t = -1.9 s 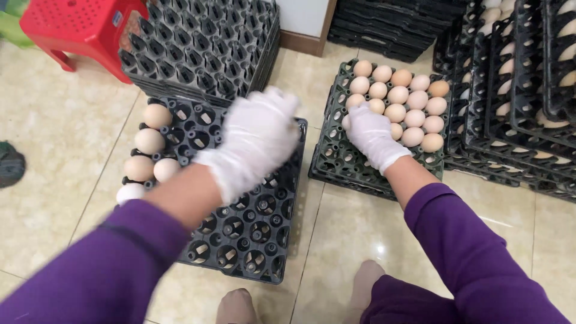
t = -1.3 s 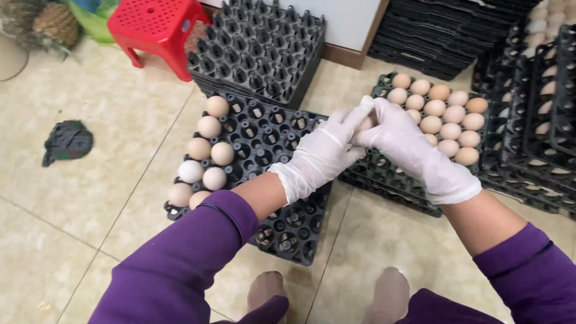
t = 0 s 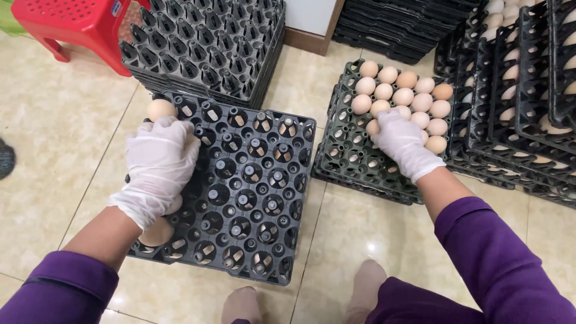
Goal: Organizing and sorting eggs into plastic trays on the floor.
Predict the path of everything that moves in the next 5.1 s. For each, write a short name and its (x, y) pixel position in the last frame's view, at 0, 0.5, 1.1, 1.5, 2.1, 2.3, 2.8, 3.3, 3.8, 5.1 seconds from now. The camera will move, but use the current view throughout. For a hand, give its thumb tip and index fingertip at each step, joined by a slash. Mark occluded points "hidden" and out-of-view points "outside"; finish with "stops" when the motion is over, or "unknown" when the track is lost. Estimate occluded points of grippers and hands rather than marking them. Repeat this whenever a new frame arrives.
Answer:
brown egg: (375, 129) (336, 106) (213, 104) (191, 111) (185, 111) (184, 113) (183, 121) stops
tan egg: (397, 134) (397, 134) (397, 134) (397, 134) (393, 133) (396, 105) (286, 130) (211, 109) (211, 119) (209, 126)
light brown egg: (421, 138) (421, 138) (421, 138) (421, 138) (421, 138) (421, 138) (421, 138) (421, 138) (421, 138) (347, 128)
left hand: (199, 144)/(192, 131) (287, 152)/(286, 86) (222, 111)/(211, 87) (196, 118)/(188, 101) (196, 110)/(182, 84) (216, 108)/(209, 57) (285, 153)/(286, 103) (220, 116)/(215, 74) (212, 129)/(213, 108) (305, 169)/(317, 117)
right hand: (371, 137)/(376, 122) (324, 118)/(333, 91) (285, 116)/(294, 84) (390, 115)/(396, 99) (390, 132)/(394, 126) (391, 114)/(404, 98) (274, 148)/(282, 116) (313, 107)/(320, 82) (409, 111)/(416, 99) (344, 136)/(351, 115)

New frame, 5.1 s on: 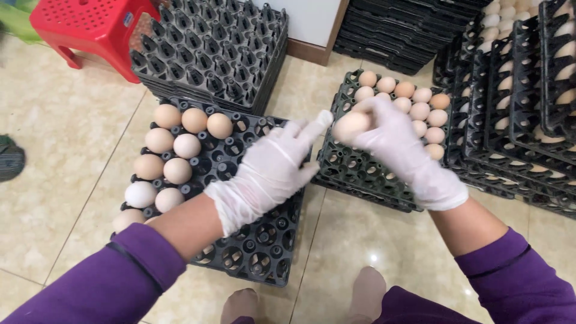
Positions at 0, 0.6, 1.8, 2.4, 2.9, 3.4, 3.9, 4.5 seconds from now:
light brown egg: (351, 128) (304, 140) (236, 131) (242, 142) (243, 143) (238, 135) (213, 134) (214, 143)
left hand: (311, 167)/(324, 117) (299, 161)/(309, 128) (247, 143)/(239, 112) (252, 154)/(246, 126) (252, 157)/(246, 129) (249, 149)/(240, 120) (224, 147)/(212, 120) (223, 142)/(219, 119)
right hand: (348, 135)/(355, 117) (296, 162)/(300, 136) (319, 159)/(317, 146) (321, 161)/(318, 151) (321, 162)/(318, 153) (320, 161)/(318, 152) (329, 153)/(327, 145) (458, 126)/(462, 122)

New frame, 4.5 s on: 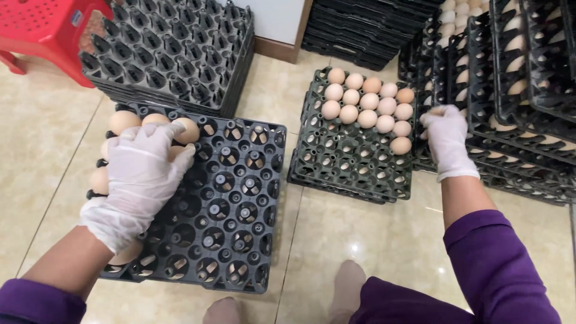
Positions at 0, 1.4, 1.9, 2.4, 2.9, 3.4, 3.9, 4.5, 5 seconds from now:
tan egg: (400, 145) (232, 194) (187, 184) (180, 185) (176, 187) (173, 191) stops
pinkish egg: (402, 129) (402, 129) (402, 129) (402, 129) (406, 126) (377, 115) (238, 207) (157, 208) (171, 221)
left hand: (186, 152)/(179, 129) (238, 207)/(238, 176) (199, 192)/(189, 169) (189, 188)/(178, 150) (187, 188)/(182, 155) (241, 181)/(245, 146) (260, 209)/(263, 168) (181, 213)/(172, 184) (176, 223)/(168, 207)
right hand: (425, 118)/(429, 114) (240, 206)/(225, 136) (329, 117)/(332, 86) (420, 129)/(425, 118) (401, 129)/(407, 125) (384, 117)/(387, 90) (253, 203)/(231, 139) (289, 144)/(286, 115) (353, 126)/(350, 109)

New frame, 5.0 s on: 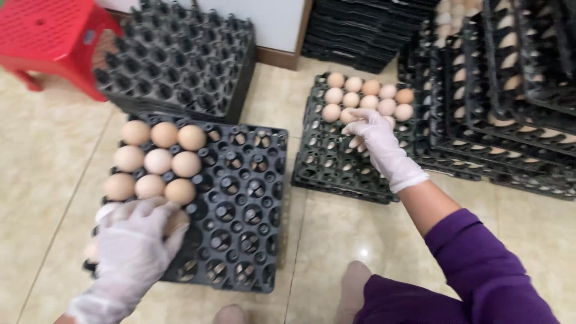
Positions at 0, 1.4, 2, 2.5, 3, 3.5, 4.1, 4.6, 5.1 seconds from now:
pinkish egg: (388, 122) (285, 159) (189, 214) (169, 249) (168, 251) (171, 256) hidden hidden (158, 260)
cream egg: (367, 120) (367, 120) (367, 120) (367, 120) (367, 120) (367, 120) (371, 121) (320, 123) (235, 215)
left hand: (182, 224)/(175, 208) (251, 223)/(252, 171) (203, 223)/(194, 189) (184, 253)/(167, 229) (179, 260)/(164, 230) (182, 260)/(168, 240) (178, 253)/(176, 233) (214, 233)/(217, 209) (235, 243)/(223, 211)
right hand: (352, 127)/(349, 111) (299, 168)/(282, 117) (250, 201)/(232, 151) (277, 164)/(268, 141) (330, 127)/(329, 111) (377, 117)/(377, 110) (367, 121)/(379, 111) (325, 130)/(324, 98) (242, 226)/(222, 171)

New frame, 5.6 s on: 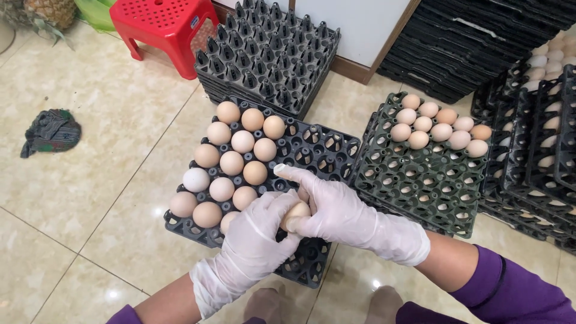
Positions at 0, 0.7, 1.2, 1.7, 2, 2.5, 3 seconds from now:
cream egg: (295, 216) (288, 222) (286, 224) (240, 187) (219, 199) (257, 240) (267, 242)
left hand: (294, 233)/(300, 200) (289, 237)/(292, 209) (288, 235)/(289, 210) (254, 200)/(242, 170) (227, 205)/(220, 187) (259, 253)/(255, 230) (271, 223)/(269, 205)
right hand: (296, 229)/(282, 175) (293, 231)/(280, 190) (295, 233)/(282, 197) (317, 194)/(312, 153) (347, 171)/(338, 145) (372, 158)/(365, 139) (457, 159)/(454, 135)

